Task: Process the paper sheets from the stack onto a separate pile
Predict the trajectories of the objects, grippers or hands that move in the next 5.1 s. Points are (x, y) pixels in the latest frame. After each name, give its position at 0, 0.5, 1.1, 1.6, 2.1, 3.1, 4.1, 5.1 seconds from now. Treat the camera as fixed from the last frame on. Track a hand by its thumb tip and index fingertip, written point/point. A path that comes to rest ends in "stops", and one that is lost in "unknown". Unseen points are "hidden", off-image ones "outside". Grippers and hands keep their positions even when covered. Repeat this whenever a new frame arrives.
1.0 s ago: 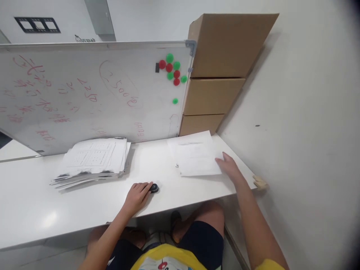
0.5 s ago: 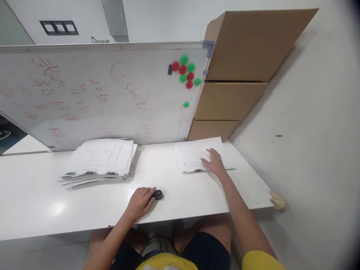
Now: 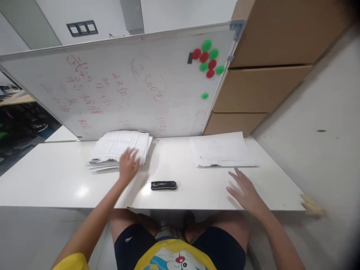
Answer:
black stapler: (164, 185) (164, 185) (164, 185) (164, 185) (169, 180) (170, 189) (168, 188) (159, 193)
small sheets printed with four tables: (123, 144) (126, 148) (217, 205) (220, 192) (218, 206) (197, 201) (217, 146) (216, 148)
small sheet with scattered writing: hidden hidden (125, 144) (125, 144) (125, 144) (125, 144) (125, 144) (139, 159)
left hand: (140, 161)/(139, 152) (133, 162)/(137, 154) (195, 203)/(190, 180) (195, 184)/(193, 175) (175, 185)/(172, 175) (169, 192)/(175, 183) (167, 190)/(170, 183) (140, 171)/(148, 162)
right hand: (227, 186)/(226, 173) (222, 207)/(212, 200) (230, 204)/(226, 200) (243, 195)/(243, 188) (240, 198)/(238, 194) (216, 199)/(213, 194) (234, 146)/(233, 138) (223, 200)/(224, 189)

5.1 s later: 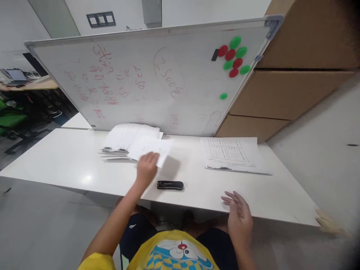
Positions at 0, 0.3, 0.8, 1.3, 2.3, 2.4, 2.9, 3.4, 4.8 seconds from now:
black stapler: (170, 185) (170, 185) (170, 185) (173, 185) (178, 184) (177, 185) (178, 182) (178, 179) (175, 179)
small sheet with scattered writing: (151, 151) (213, 193) (221, 200) (236, 220) hidden hidden hidden hidden hidden
white sheet with black-smudged edge: (125, 138) (125, 138) (133, 139) (163, 160) (228, 207) (227, 207) (225, 202) (223, 195) (229, 152)
left hand: (150, 163)/(158, 155) (185, 196)/(198, 187) (141, 154)/(144, 152) unknown
right hand: (232, 200)/(233, 190) (211, 195)/(212, 187) (233, 206)/(230, 202) (240, 204)/(231, 201) (254, 208)/(250, 201) (254, 208)/(249, 201) (248, 204)/(243, 198) (246, 202)/(241, 197) (257, 157)/(260, 147)

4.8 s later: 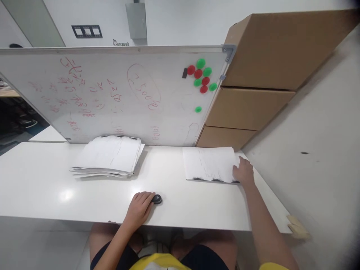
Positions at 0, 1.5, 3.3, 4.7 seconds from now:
black stapler: (155, 200) (145, 204) stops
streaked sheets with black-smudged edges: (109, 154) (110, 161) (155, 200) (167, 195)
left hand: (150, 202)/(156, 193) (121, 177)/(128, 174) (119, 194)/(125, 197) (123, 171)/(124, 173)
right hand: (235, 168)/(237, 158) (178, 206)/(173, 199) (185, 190)/(183, 189) (196, 194)/(198, 188)

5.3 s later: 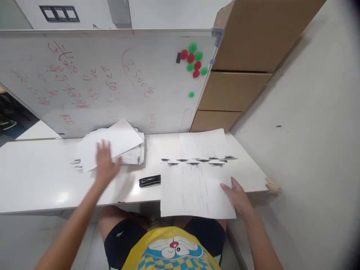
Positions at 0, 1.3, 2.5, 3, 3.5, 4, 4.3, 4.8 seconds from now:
black stapler: (150, 181) (157, 179) (160, 178) (158, 175) (158, 175) (157, 176) (157, 176) (150, 180)
streaked sheets with black-smudged edges: (196, 189) (201, 190) (192, 193) (212, 148) (206, 147) (205, 147) (206, 145) (207, 144)
left hand: (123, 156)/(110, 141) (154, 181)/(158, 176) (157, 180)/(163, 174) (156, 179)/(159, 172) (155, 179)/(158, 172) (154, 179)/(157, 172) (154, 179)/(158, 172) (140, 176)/(146, 169)
right hand: (220, 182)/(220, 176) (221, 190)/(219, 185) (215, 188)/(213, 185) (233, 149)/(232, 147) (225, 143)/(225, 138) (225, 143)/(227, 139) (200, 163)/(199, 152) (196, 164)/(195, 155)

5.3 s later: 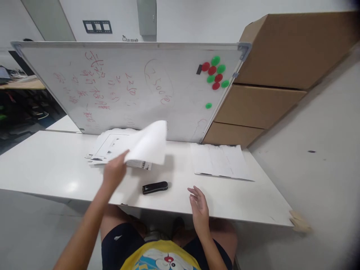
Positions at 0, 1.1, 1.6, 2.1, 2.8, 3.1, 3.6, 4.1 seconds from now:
sheet with cartoon and QR code: (146, 146) (199, 191) (203, 195) (189, 182) (209, 194) (198, 205) (195, 205) (189, 201)
small printed form with smudged ends: (119, 146) (130, 144) (140, 148) (215, 202) (231, 204) (211, 207) (207, 208) (197, 205)
left hand: (124, 160)/(128, 152) (127, 157)/(136, 152) (138, 162)/(148, 155) (210, 224)/(222, 220) (180, 182)/(169, 165) (160, 186)/(161, 177) (160, 191)/(162, 185) (161, 190)/(164, 184)
right hand: (191, 195)/(193, 186) (216, 208)/(216, 203) (221, 212)/(219, 208) (228, 213)/(223, 206) (247, 211)/(244, 210) (228, 206)/(225, 201) (221, 206)/(220, 200) (212, 200)/(210, 196)

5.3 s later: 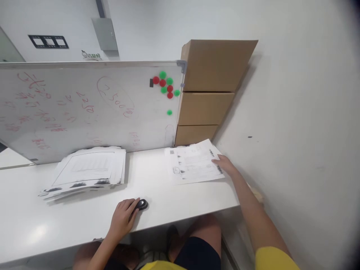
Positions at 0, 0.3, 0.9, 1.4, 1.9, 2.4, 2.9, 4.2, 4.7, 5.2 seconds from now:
small sheet with gray chart: (90, 165) (90, 165) (90, 165) (90, 165) (94, 168) (103, 172) (103, 165) (170, 203) (188, 194) (191, 194)
sheet with black rectangular border: (84, 173) (84, 173) (84, 173) (84, 173) (84, 173) (84, 173) (84, 173) (201, 211) (212, 205) (211, 201)
left hand: (136, 208)/(141, 198) (136, 208)/(140, 197) (139, 210)/(142, 198) (111, 182)/(105, 170) (95, 182)/(101, 171) (107, 184)/(109, 171) (108, 179)/(110, 170) (170, 224)/(177, 207) (194, 210)/(192, 199) (181, 216)/(184, 204)
right hand: (213, 160)/(211, 158) (207, 156)/(205, 154) (200, 166)/(201, 161) (207, 176)/(211, 169) (208, 185)/(206, 179) (199, 188)/(199, 180) (198, 187)/(198, 180) (223, 225)/(219, 223) (261, 240)/(234, 226) (198, 222)/(199, 223)

